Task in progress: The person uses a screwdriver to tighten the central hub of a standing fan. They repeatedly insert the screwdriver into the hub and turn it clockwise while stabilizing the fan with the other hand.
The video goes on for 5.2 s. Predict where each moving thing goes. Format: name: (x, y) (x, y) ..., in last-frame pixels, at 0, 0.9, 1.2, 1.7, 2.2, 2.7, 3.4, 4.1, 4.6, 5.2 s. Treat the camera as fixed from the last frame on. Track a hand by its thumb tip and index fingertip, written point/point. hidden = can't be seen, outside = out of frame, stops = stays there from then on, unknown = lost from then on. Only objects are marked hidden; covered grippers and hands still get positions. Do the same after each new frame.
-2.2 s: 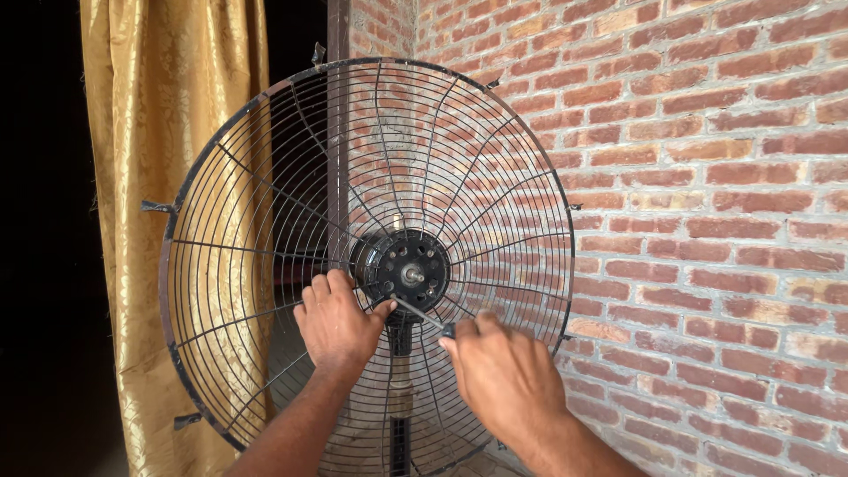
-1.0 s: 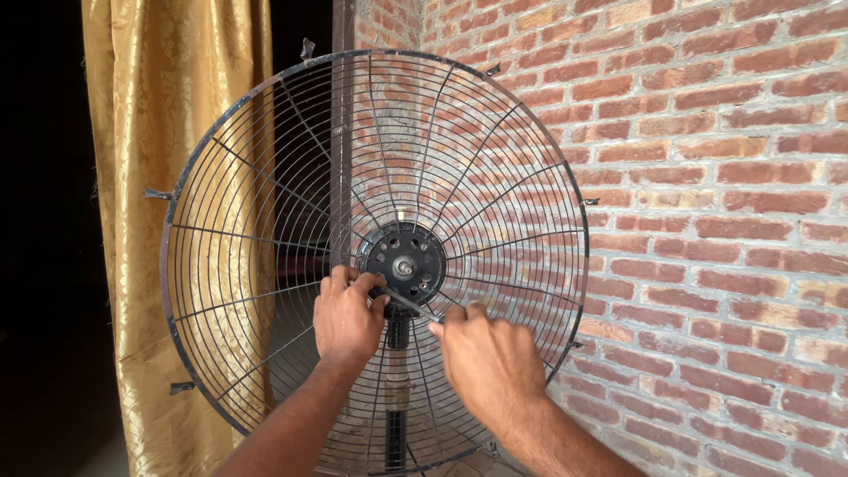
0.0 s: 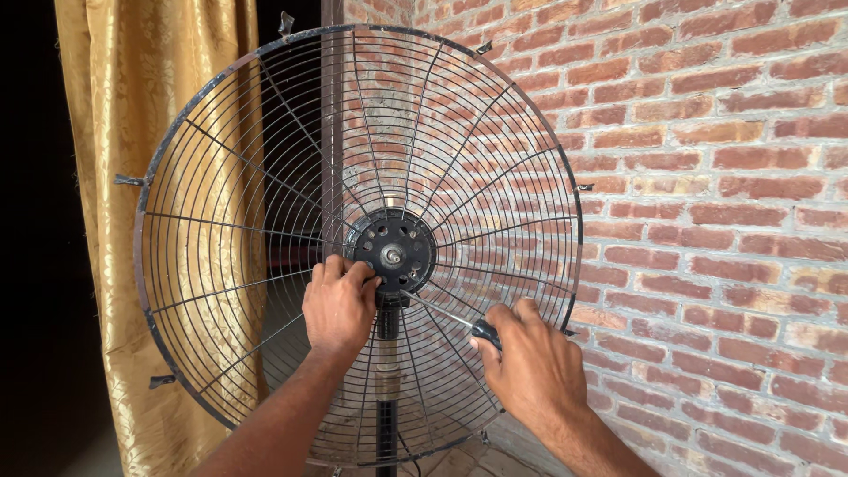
black-handled screwdriver: (466, 323) (474, 333) (477, 339) (479, 341) (477, 342) (476, 355) outside outside outside outside
round wire fan guard: (387, 252) (390, 249) (392, 251) (392, 252) (395, 248) (392, 248) (380, 420) stops
left hand: (378, 280)/(369, 275) (379, 272)/(371, 269) (382, 270)/(368, 275) (396, 284)/(371, 274) (387, 274)/(377, 273) (390, 268)/(372, 273) outside outside outside outside
right hand: (483, 347)/(495, 319) (481, 345)/(498, 346) (481, 350)/(498, 361) (484, 351)/(499, 361) (484, 354)/(499, 365) (484, 364)/(501, 386) outside outside outside outside

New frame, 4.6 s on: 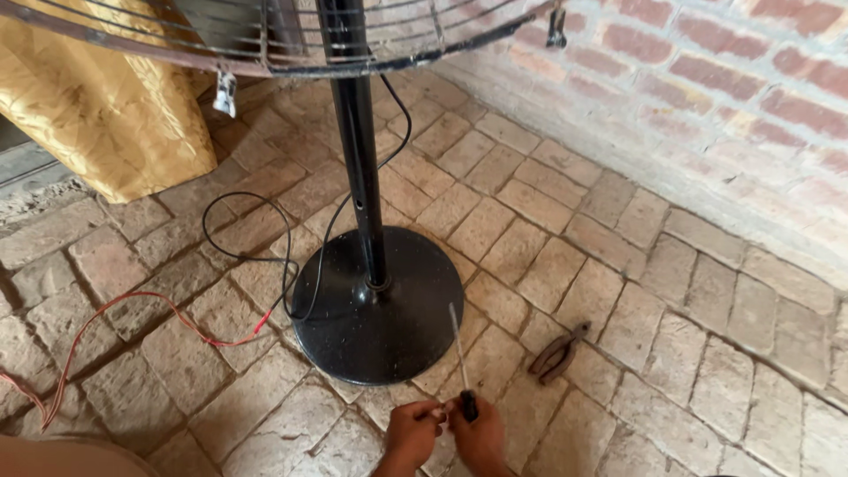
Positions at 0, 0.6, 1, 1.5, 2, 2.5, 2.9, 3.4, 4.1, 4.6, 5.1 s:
black-handled screwdriver: (462, 368) (491, 367) (502, 363) (481, 365) (489, 368) (512, 372) (558, 333) (638, 229) outside hidden hidden
round wire fan guard: (338, 27) (338, 27) (338, 27) (338, 27) (338, 27) (338, 27) (338, 27) (338, 27) outside outside outside
small metal screw: (432, 415) (428, 429) (426, 425) (428, 422) (417, 427) (426, 420) hidden hidden hidden hidden hidden
left hand: (440, 410)/(441, 406) (443, 427)/(431, 428) (441, 421)/(430, 423) (443, 421)/(430, 421) (430, 426)/(417, 427) (439, 420)/(428, 417) (411, 325)/(407, 320) unknown
right hand: (450, 401)/(454, 408) (482, 396)/(488, 400) (489, 389)/(493, 390) (478, 401)/(477, 394) (479, 399)/(481, 396) (493, 394)/(497, 389) (515, 334)/(518, 339) (550, 237)/(548, 238) outside unknown

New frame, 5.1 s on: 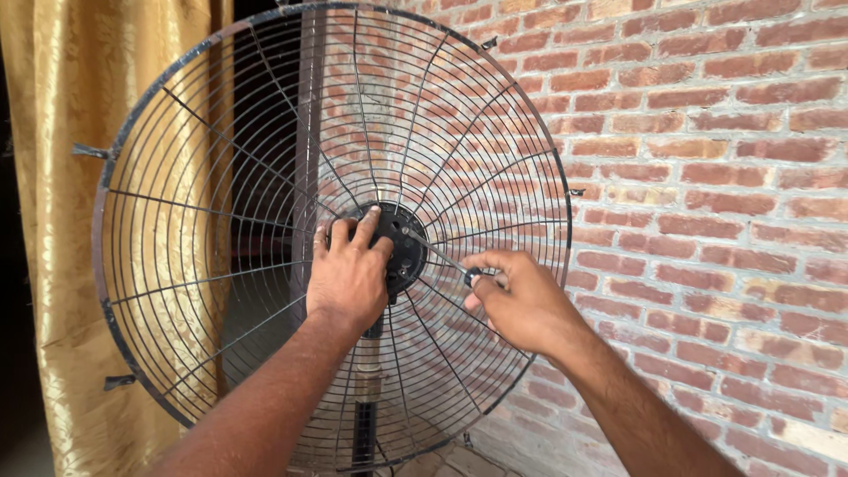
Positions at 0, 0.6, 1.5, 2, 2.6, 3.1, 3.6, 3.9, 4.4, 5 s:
black-handled screwdriver: (458, 268) (465, 260) (462, 247) (448, 246) (459, 244) (457, 246) (458, 245) (454, 242) stops
left hand: (372, 274)/(383, 246) (392, 262)/(380, 250) (375, 273)/(385, 247) (373, 274)/(383, 249) (372, 281)/(391, 254) (375, 278)/(389, 255) (374, 288)/(389, 252) (380, 294)/(388, 251) (386, 296)/(388, 255) (388, 297)/(386, 258)
right hand: (471, 281)/(466, 262) (483, 270)/(474, 255) (471, 260)/(470, 243) (452, 267)/(491, 274) (457, 260)/(502, 262) (459, 263)/(503, 257) (459, 259)/(503, 256) (457, 264)/(495, 256) (449, 267)/(499, 266) (464, 268)/(512, 264)

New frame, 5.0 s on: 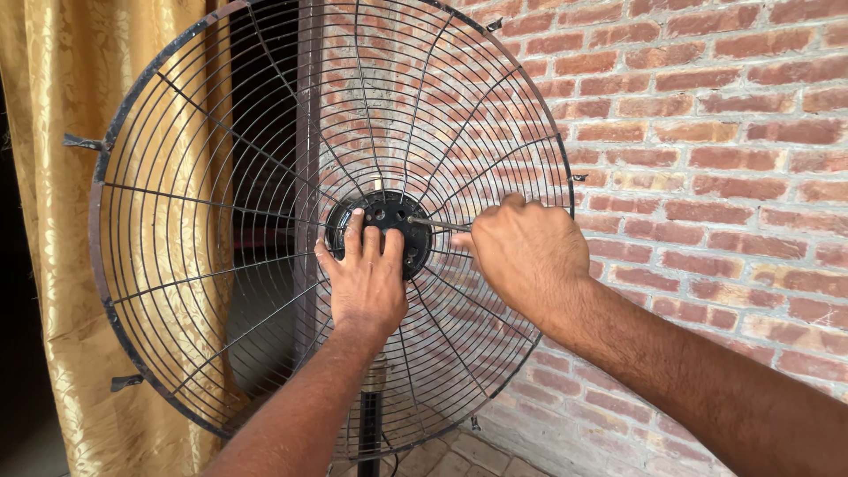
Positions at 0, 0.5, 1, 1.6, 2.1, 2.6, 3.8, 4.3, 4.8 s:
black-handled screwdriver: (457, 227) (452, 228) (442, 220) (454, 219) (400, 214) (395, 208) (399, 224) (406, 208) (397, 225)
left hand: (393, 284)/(390, 244) (397, 284)/(389, 245) (398, 282)/(390, 242) (396, 281)/(392, 245) (389, 288)/(392, 240) (393, 289)/(397, 237) (399, 294)/(400, 225) (400, 289)/(400, 229) (402, 292)/(404, 216)
right hand: (471, 254)/(520, 248) (502, 248)/(502, 238) (497, 236)/(490, 217) (494, 235)/(493, 228) (408, 233)/(420, 220) (420, 225)/(426, 221) (426, 231)/(421, 215) (417, 223)/(427, 217) (420, 223)/(419, 213)

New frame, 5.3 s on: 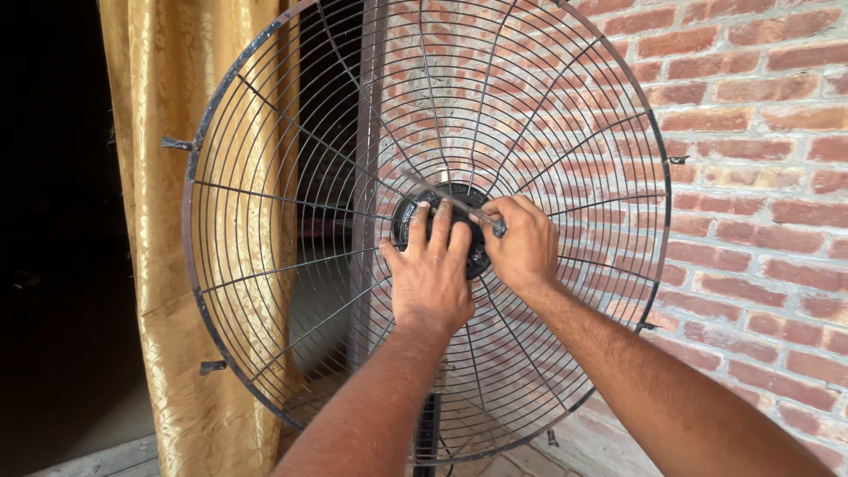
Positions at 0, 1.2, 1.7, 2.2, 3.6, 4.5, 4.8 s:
black-handled screwdriver: (461, 205) (451, 206) (519, 235) (552, 398) outside outside outside
round wire fan guard: (443, 228) (441, 227) (443, 228) (441, 228) (428, 351) stops
left hand: (457, 289)/(459, 229) (458, 288)/(456, 232) (455, 286)/(456, 234) (453, 289)/(455, 232) outside outside outside
right hand: (480, 220)/(487, 213) (488, 225)/(482, 207) (498, 224)/(499, 218) (528, 363)/(520, 358) outside outside outside

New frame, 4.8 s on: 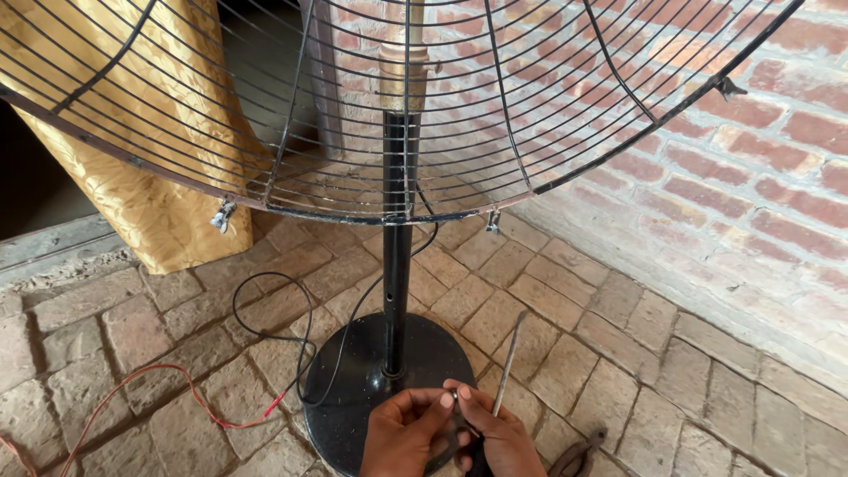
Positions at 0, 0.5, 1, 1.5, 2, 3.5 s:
black-handled screwdriver: (498, 400) (500, 411) (518, 414) (500, 389) (480, 396) outside
small metal screw: (454, 395) (458, 402) (470, 404) (460, 415) (460, 424) hidden
left hand: (446, 396)/(446, 400) (448, 406)/(447, 410) (464, 408)/(471, 417) (456, 408)/(455, 427) (457, 422)/(462, 439) (454, 447)/(450, 455)
right hand: (461, 388)/(447, 388) (468, 396)/(453, 396) (478, 402)/(472, 404) (465, 416)/(465, 419) (470, 432)/(467, 434) outside

